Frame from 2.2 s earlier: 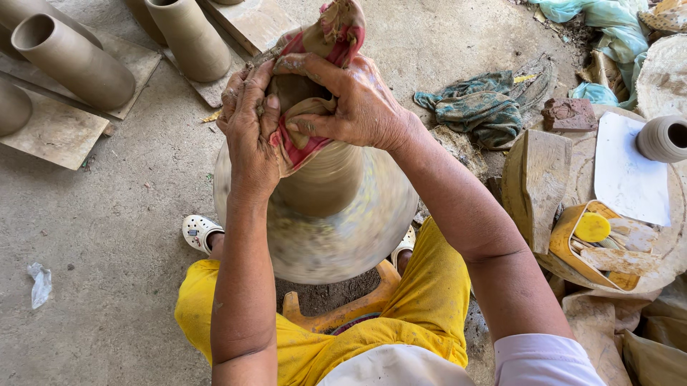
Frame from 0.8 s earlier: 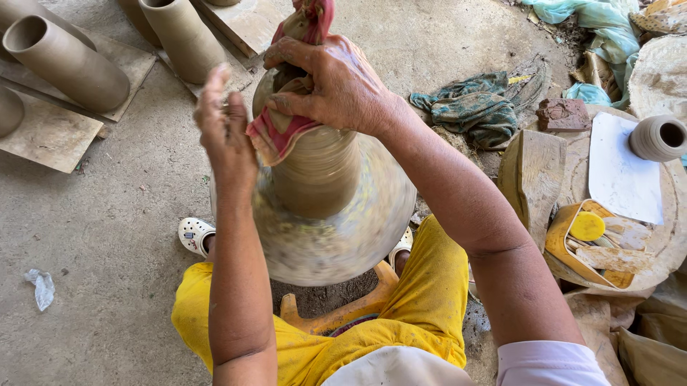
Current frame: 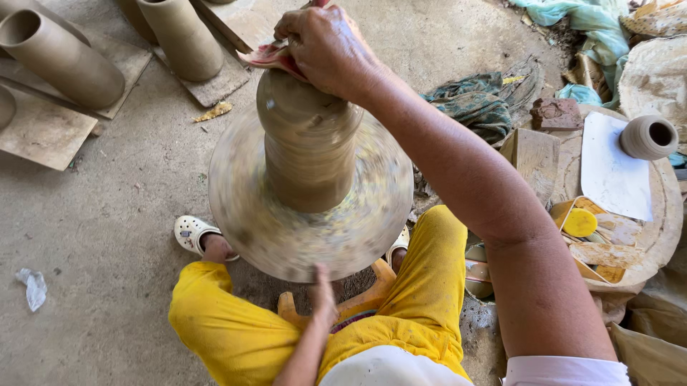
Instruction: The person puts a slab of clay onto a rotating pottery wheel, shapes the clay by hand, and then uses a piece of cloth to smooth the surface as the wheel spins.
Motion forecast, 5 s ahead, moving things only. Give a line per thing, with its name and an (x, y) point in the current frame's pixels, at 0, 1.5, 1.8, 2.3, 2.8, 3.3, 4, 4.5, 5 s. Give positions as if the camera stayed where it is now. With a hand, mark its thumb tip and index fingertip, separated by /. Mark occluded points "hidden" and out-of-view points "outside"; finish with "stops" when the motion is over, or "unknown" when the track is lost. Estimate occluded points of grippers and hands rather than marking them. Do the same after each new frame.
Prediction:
red clay-stained cloth: (274, 57) (291, 45) (295, 45) (300, 46) (304, 45) (311, 67) (615, 118) (573, 176) (466, 276)
round pottery wheel: (311, 191) (315, 187) (315, 188) (352, 174) stops
tall wet clay column: (308, 134) (307, 128) (308, 129) (309, 127) (307, 127) (313, 126) (324, 119) stops
left hand: (316, 264)/(322, 263) (361, 287)/(360, 284) (227, 204)/(203, 213) (371, 280)/(370, 274) (368, 281)/(365, 274) (364, 279)/(361, 273) (356, 283)/(352, 275) (329, 271)/(322, 261) (346, 288)/(339, 277)
right hand: (290, 40)/(280, 31) (304, 33)/(301, 30) (309, 35)/(305, 34) (313, 35)/(309, 36) (315, 35)/(312, 33) (317, 24)/(308, 3) (637, 80)/(619, 81) (554, 178)/(622, 160) (464, 277)/(466, 266)

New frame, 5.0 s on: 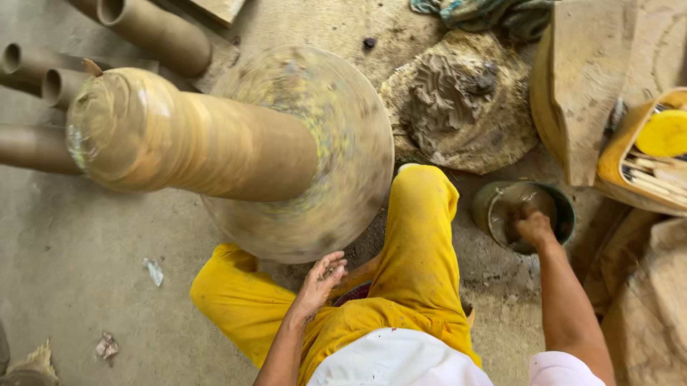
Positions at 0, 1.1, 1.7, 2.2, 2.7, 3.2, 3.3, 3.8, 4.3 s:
red clay-stained cloth: (520, 218) (500, 209) (494, 203) (542, 217) (581, 249) (572, 229) (569, 221) (540, 234) (563, 162)
left hand: (340, 267)/(341, 254) (330, 273)/(329, 260) (330, 271)/(330, 258) (364, 266)/(367, 234) (573, 253)/(604, 234) (614, 238)/(638, 233) (615, 230)/(631, 221) (553, 224)/(559, 222) (639, 133)/(638, 131)
right hand: (515, 220)/(519, 204) (491, 202)/(496, 199) (480, 197)/(490, 201) (554, 198)/(553, 198) (567, 239)/(590, 244) (515, 234)/(511, 240) (509, 227)/(499, 226) (496, 226)/(517, 211) (508, 225)/(503, 209)

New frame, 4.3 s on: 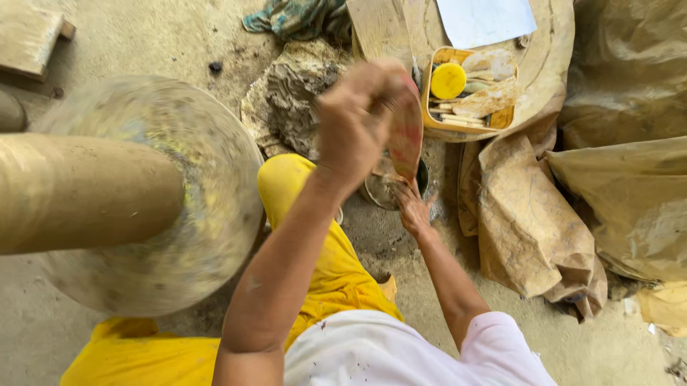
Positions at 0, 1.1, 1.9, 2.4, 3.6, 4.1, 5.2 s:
red clay-stained cloth: (405, 127) (131, 91) (71, 168) (61, 169) (53, 173) stops
round pottery wheel: (142, 196) (142, 196) (189, 196) (98, 237) stops
tall wet clay column: (81, 193) (81, 193) (15, 181) (7, 175) outside outside (3, 177)
left hand: (409, 81)/(408, 80) (153, 229)/(140, 226) (95, 253)/(86, 286) (151, 272)/(141, 269) outside outside outside
right hand: (396, 195)/(390, 183) (183, 130)/(133, 44) (62, 226)/(44, 85) (46, 217)/(38, 69) (60, 212)/outside (62, 214)/outside (69, 212)/outside

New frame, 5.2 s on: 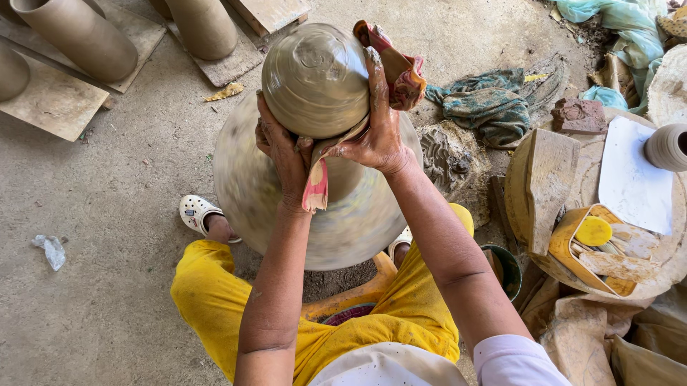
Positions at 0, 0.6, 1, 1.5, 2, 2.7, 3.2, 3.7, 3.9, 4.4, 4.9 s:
left hand: (312, 135)/(259, 95) (305, 138)/(260, 93) (303, 136)/(256, 94) (307, 134)/(256, 93) (303, 134)/(257, 92) (302, 132)/(257, 89) (299, 128)/(256, 83) (298, 129)/(255, 85) (297, 129)/(256, 85) (295, 125)/(257, 83) (293, 121)/(258, 82)
right hand: (328, 156)/(376, 58) (332, 154)/(375, 55) (331, 153)/(371, 52) (328, 156)/(365, 49) (326, 155)/(362, 45) (326, 152)/(360, 45) (327, 149)/(358, 43) (327, 149)/(355, 43) (327, 146)/(351, 39) (325, 145)/(351, 37) (327, 143)/(347, 35)

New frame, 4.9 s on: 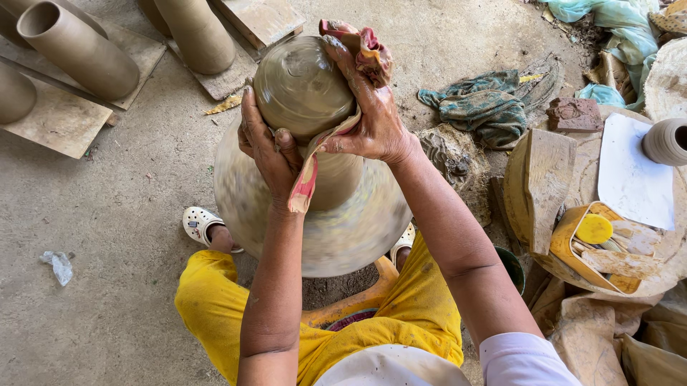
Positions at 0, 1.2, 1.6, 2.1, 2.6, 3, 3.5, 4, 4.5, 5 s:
red clay-stained cloth: (336, 131) (331, 129) (330, 128) (327, 128) (325, 127) (323, 126) (320, 127) (317, 126) stops
left hand: (282, 129)/(247, 92) (280, 125)/(247, 86) (281, 125)/(248, 86) (281, 123)/(247, 82) (280, 124)/(249, 84) (283, 121)/(250, 83) (284, 120)/(251, 83) (283, 118)/(251, 81) stops
right hand: (317, 148)/(331, 42) (314, 146)/(329, 39) (314, 145)/(327, 41) (312, 143)/(324, 41) (312, 144)/(322, 40) (310, 144)/(321, 41) (309, 143)/(318, 39) (308, 141)/(317, 41) stops

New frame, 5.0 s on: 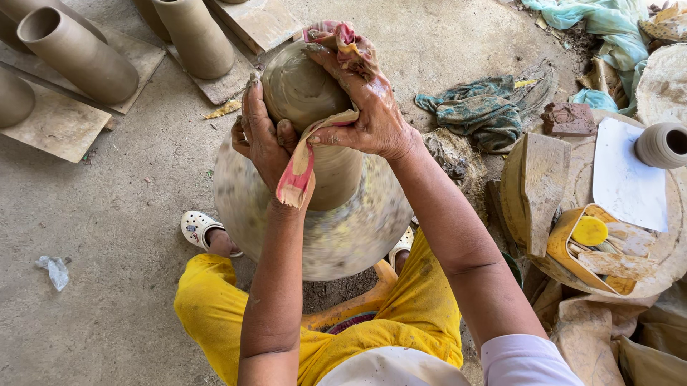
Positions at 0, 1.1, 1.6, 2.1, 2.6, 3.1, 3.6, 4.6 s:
left hand: (283, 117)/(253, 83) (258, 209)/(248, 200) (277, 118)/(257, 76) (274, 110)/(255, 74) (280, 110)/(259, 72) (281, 109)/(258, 70) (283, 106)/(263, 71) (285, 104)/(267, 72)

